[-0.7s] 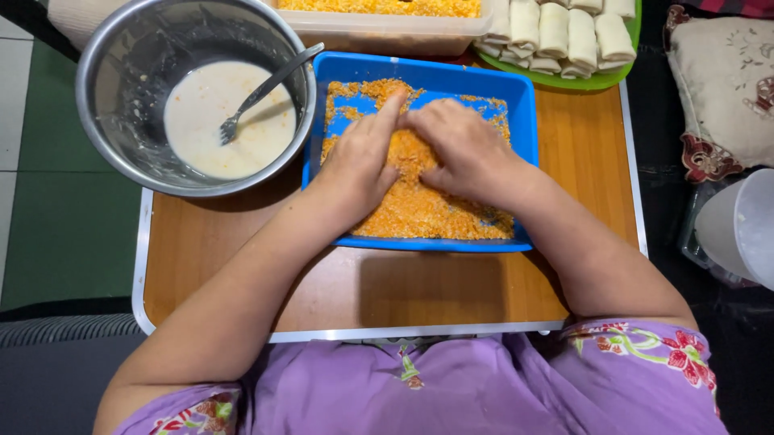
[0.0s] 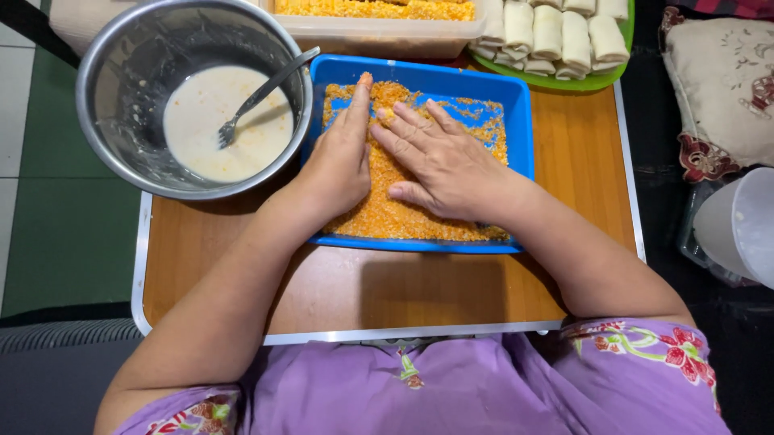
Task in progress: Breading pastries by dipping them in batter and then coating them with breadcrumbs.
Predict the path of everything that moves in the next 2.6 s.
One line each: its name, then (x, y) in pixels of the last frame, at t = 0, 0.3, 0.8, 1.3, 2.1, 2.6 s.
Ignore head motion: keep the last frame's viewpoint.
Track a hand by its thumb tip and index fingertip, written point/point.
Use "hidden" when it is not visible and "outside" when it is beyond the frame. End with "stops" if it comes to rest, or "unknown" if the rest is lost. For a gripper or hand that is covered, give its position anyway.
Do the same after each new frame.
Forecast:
crumb-coated pastry roll: (392, 145) (400, 141) (405, 130) (405, 130) (413, 127) (396, 135)
left hand: (363, 149)/(360, 74) (365, 148)/(377, 91) (376, 230)/(357, 177) (380, 194)/(379, 171) (373, 144)/(401, 98) (366, 150)/(383, 92)
right hand: (386, 193)/(377, 125) (424, 171)/(409, 108) (447, 229)/(422, 176) (408, 194)/(394, 169) (422, 153)/(412, 106) (406, 174)/(397, 108)

